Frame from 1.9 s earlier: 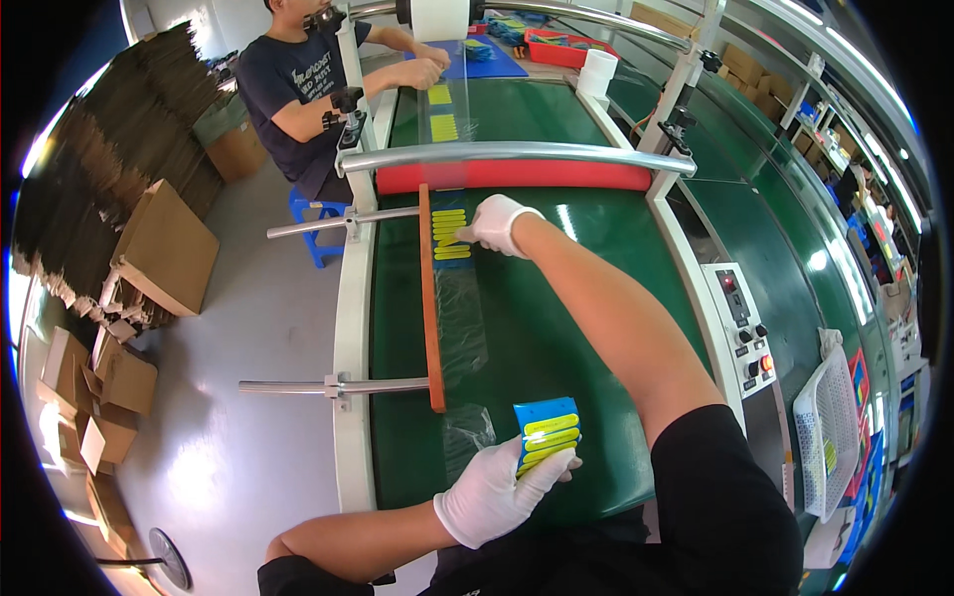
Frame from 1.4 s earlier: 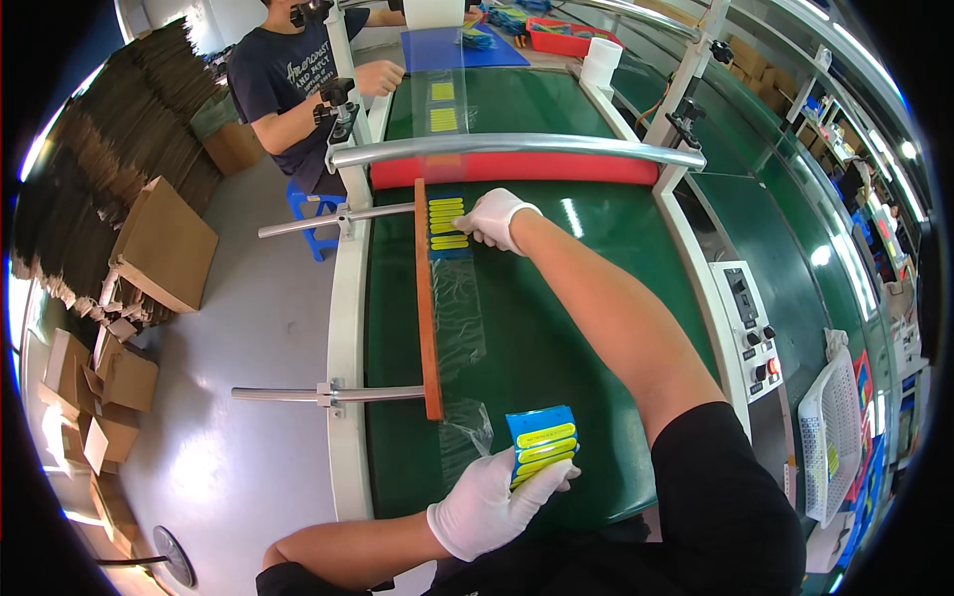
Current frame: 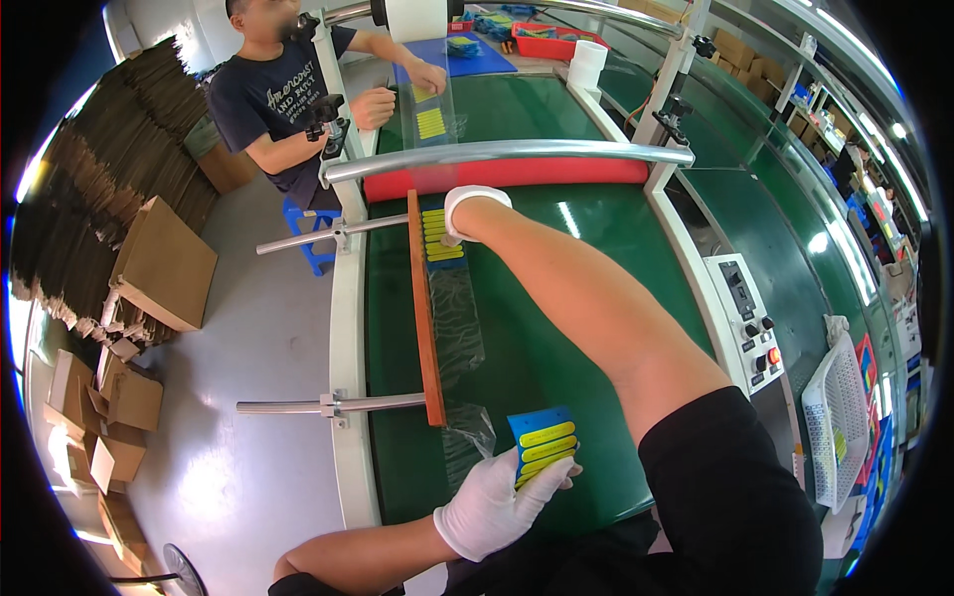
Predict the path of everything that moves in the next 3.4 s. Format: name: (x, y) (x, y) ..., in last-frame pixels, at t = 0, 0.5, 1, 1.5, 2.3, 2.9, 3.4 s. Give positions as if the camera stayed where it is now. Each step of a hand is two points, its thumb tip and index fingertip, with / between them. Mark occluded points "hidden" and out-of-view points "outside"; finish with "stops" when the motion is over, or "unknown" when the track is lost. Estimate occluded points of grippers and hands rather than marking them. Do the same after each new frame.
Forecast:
blue card with yellow strips: hidden hidden (514, 433) (541, 421) (460, 302) (448, 274) (441, 215)
blue card with yellow strips: (544, 447) (547, 448) (511, 427) (510, 426) (495, 426) (512, 424) (499, 417)
left hand: (559, 469)/(563, 448) (562, 471)/(565, 453) (541, 432)/(539, 414) (524, 424)/(530, 404) (512, 435)/(524, 414) (528, 435)/(532, 414) (531, 415)/(526, 389)
right hand: (446, 245)/(475, 230) (455, 228)/(474, 223) (533, 289)/(547, 328) (540, 384)/(547, 403) (466, 271)/(474, 287) (452, 244)/(476, 263) (527, 387)/(537, 399)

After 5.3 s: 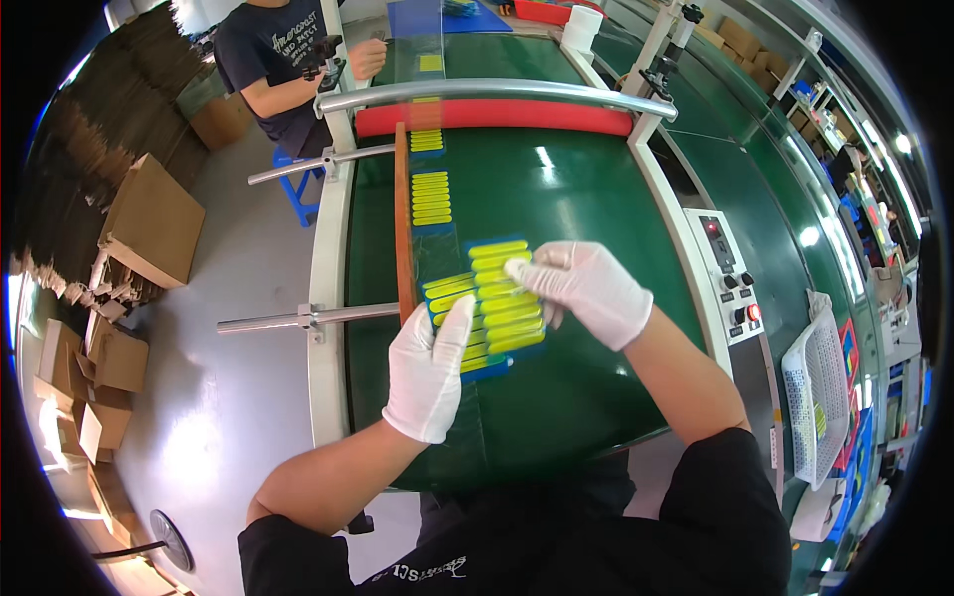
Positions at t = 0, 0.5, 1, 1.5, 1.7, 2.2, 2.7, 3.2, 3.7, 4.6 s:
blue card with yellow strips: (507, 297) (439, 266) (439, 244) stops
blue card with yellow strips: hidden (492, 338) (482, 326) (506, 320) (506, 319) (540, 269) (440, 265) (462, 174) stops
blue card with yellow strips: (465, 325) (490, 339) (482, 329) (504, 322) (505, 321) (485, 315) (523, 343) (510, 334) (475, 313) (444, 283)
left hand: (474, 309)/(477, 295) (503, 340)/(507, 329) (482, 314)/(479, 319) (488, 317)/(488, 326) (486, 314)/(482, 327) (460, 308)/(467, 324) (499, 347)/(492, 350) (490, 331)/(485, 336) (526, 377)/(524, 387) (543, 401)/(538, 397)
right hand: (513, 260)/(523, 286) (443, 246)/(459, 269) (499, 291)/(505, 318) (518, 284)/(524, 307) (522, 280)/(527, 298) (555, 233)/(548, 253) (444, 252)/(460, 266) (529, 234)/(536, 275) (473, 289)/(486, 312) (457, 264)/(480, 281)

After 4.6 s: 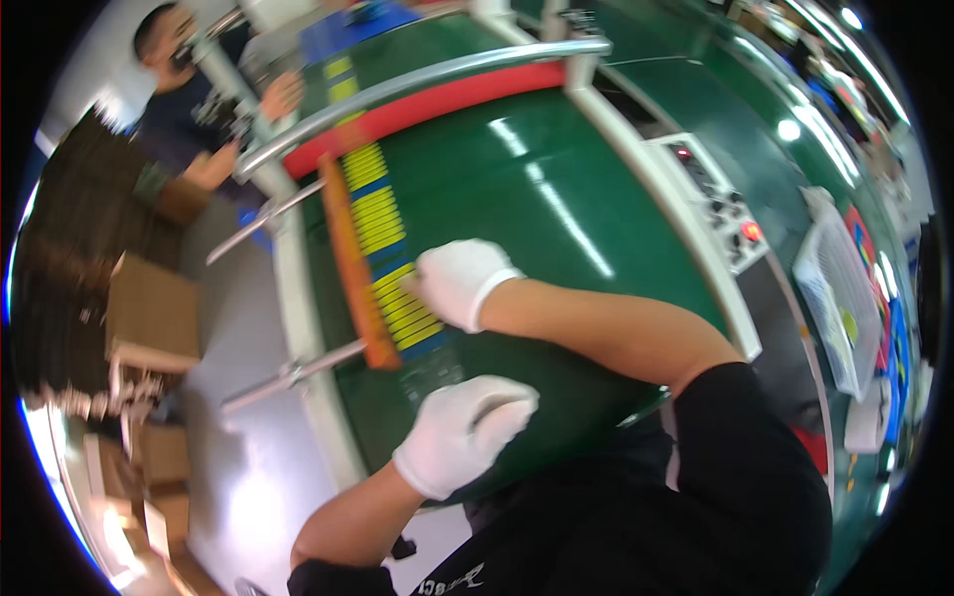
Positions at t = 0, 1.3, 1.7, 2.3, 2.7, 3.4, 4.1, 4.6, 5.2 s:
blue card with yellow strips: (405, 305) (352, 192) stops
stack of blue cards with yellow strips: hidden (807, 292) (806, 294) (850, 253) (776, 234) (458, 333) (450, 327) (445, 336) (450, 335)
blue card with yellow strips: hidden hidden hidden hidden hidden hidden hidden (475, 350) (490, 321)
left hand: (524, 407)/(524, 399) (606, 397)/(591, 412) (707, 390)/(698, 397) (544, 386)/(546, 393) (555, 429)/(548, 362) (505, 364)/(476, 290) (448, 330)/(457, 280) (479, 361)/(445, 275) (475, 340)/(458, 286)
right hand: (410, 284)/(440, 290) (804, 295)/(804, 287) (800, 292)/(799, 293) (859, 241)/(843, 235) (797, 210)/(770, 202) (451, 322)/(465, 302) (466, 340)/(463, 306) (470, 322)/(501, 306) (479, 301)/(478, 312)

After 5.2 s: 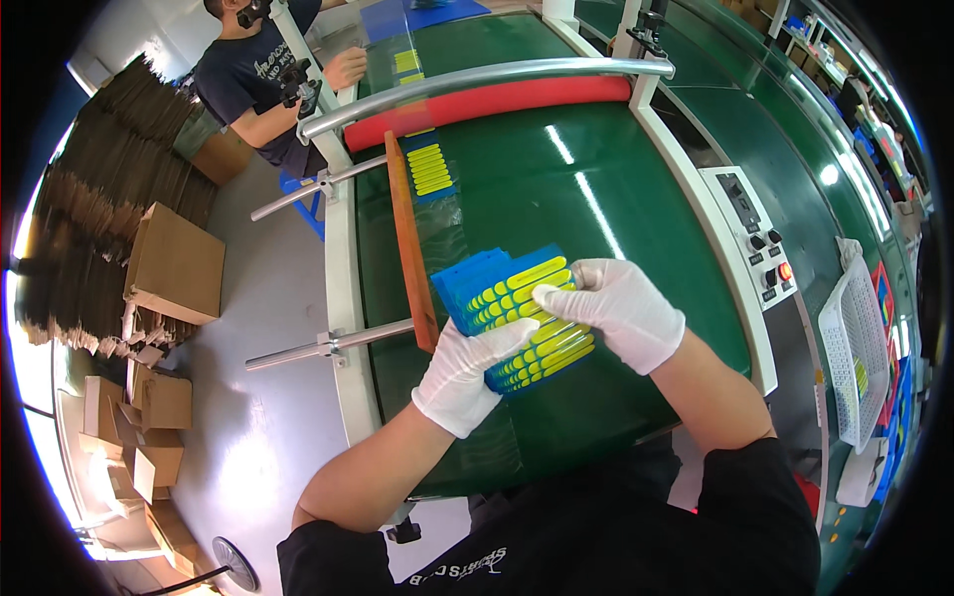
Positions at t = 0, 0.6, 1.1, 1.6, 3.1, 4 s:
stack of blue cards with yellow strips: (507, 320) (511, 337) (521, 384) (514, 377) stops
blue card with yellow strips: (550, 313) (541, 207) (443, 237) (441, 243) (423, 144) (423, 144)
blue card with yellow strips: hidden hidden hidden hidden (522, 278) (450, 273)
left hand: (532, 329)/(521, 275) (526, 348)/(511, 281) (537, 412)/(527, 321) (529, 394)/(529, 324) (536, 411)/(523, 334) (539, 401)/(530, 330)
right hand: (541, 292)/(535, 304) (548, 186)/(538, 201) (448, 217)/(468, 236) (439, 219)/(472, 237) (527, 251)/(532, 278) (452, 256)/(483, 275)

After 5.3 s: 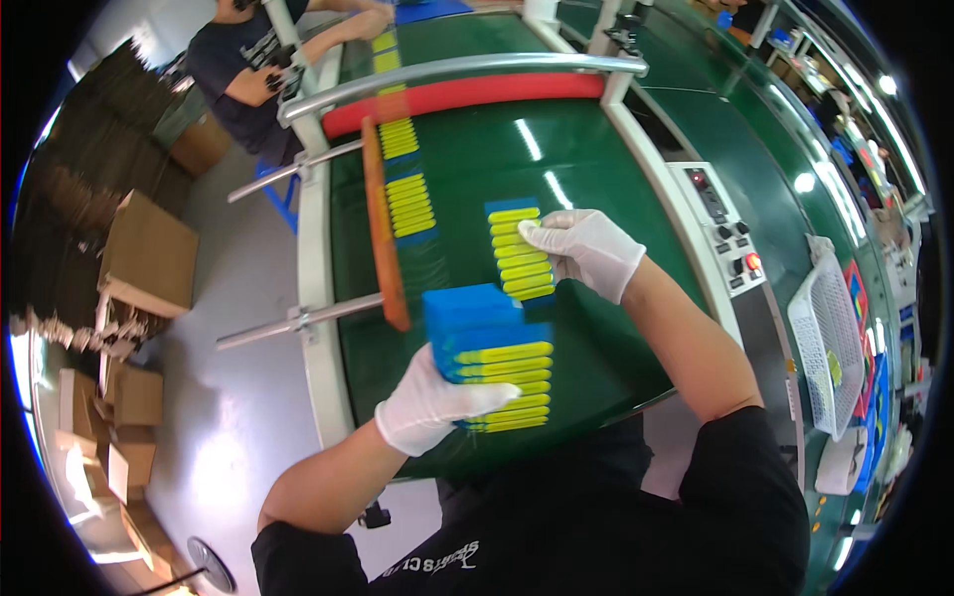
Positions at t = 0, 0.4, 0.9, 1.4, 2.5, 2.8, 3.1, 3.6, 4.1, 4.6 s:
stack of blue cards with yellow strips: (492, 362) (492, 379) (485, 372) (473, 351) (494, 388) (493, 386) (490, 381) (462, 351) (456, 353) (484, 373)
blue card with yellow strips: (520, 250) (422, 288) (416, 203) stops
blue card with yellow strips: hidden hidden hidden (499, 363) (425, 291) (421, 285) (423, 276) (403, 135) stops
blue card with yellow strips: hidden hidden hidden hidden hidden hidden hidden (498, 365) (527, 337) (479, 275)
left hand: (516, 400)/(510, 314) (512, 426)/(503, 330) (510, 399)/(504, 326) (487, 361)/(482, 307) (513, 436)/(507, 338) (512, 435)/(509, 337) (512, 426)/(506, 330) (482, 360)/(475, 311) (485, 359)/(478, 314) (513, 403)/(502, 333)
right hand: (524, 224)/(516, 246) (426, 261)/(441, 282) (450, 228)/(473, 261) (490, 357)/(509, 356) (429, 270)/(442, 289) (424, 263)/(447, 278) (434, 251)/(455, 260) (485, 350)/(512, 344) (520, 287)/(529, 315) (485, 250)/(498, 275)

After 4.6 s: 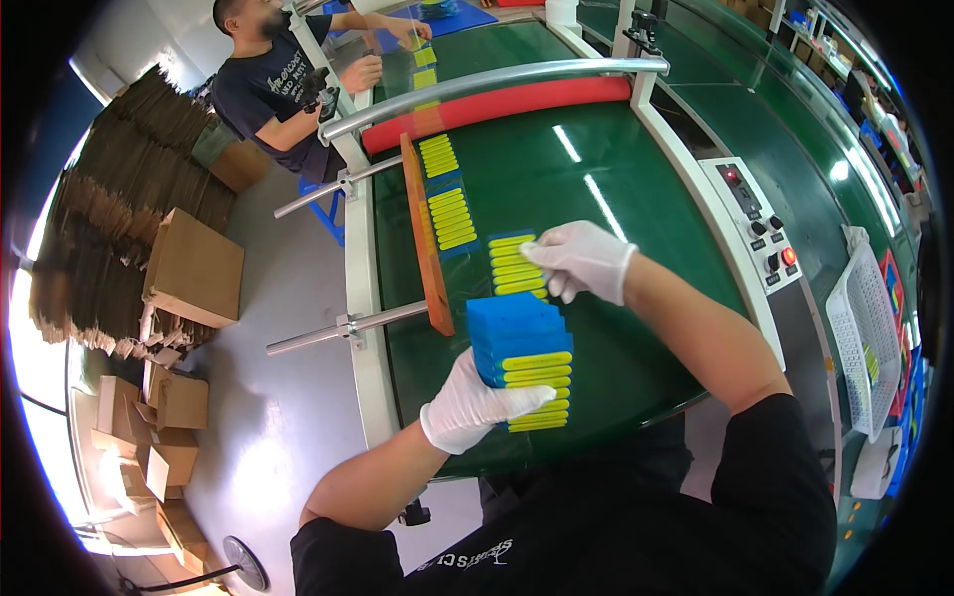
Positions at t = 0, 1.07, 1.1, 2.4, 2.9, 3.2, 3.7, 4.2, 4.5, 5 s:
stack of blue cards with yellow strips: (523, 364) (500, 346) (498, 346) (503, 333) (520, 358) (514, 355) (518, 355) (500, 342) (500, 338) (493, 339)
blue card with yellow strips: (516, 265) (454, 194) stops
blue card with yellow strips: hidden hidden hidden (554, 319) (521, 245) (466, 260) (458, 256) (456, 228) stops
blue card with yellow strips: hidden hidden hidden hidden hidden hidden hidden (519, 346) (519, 337) (554, 265)
left hand: (550, 392)/(541, 325) (526, 363)/(520, 316) (523, 356)/(517, 316) (513, 343)/(508, 305) (540, 373)/(539, 326) (535, 377)/(532, 324) (536, 376)/(536, 328) (519, 351)/(516, 311) (505, 335)/(510, 302) (512, 348)/(506, 305)
right hand: (525, 246)/(539, 271) (522, 238)/(537, 272) (532, 241)/(546, 276) (540, 290)/(543, 314) (527, 223)/(537, 249) (468, 237)/(485, 258) (462, 234)/(485, 241) (523, 255)/(542, 276) (511, 339)/(537, 333) (561, 231)/(569, 264)

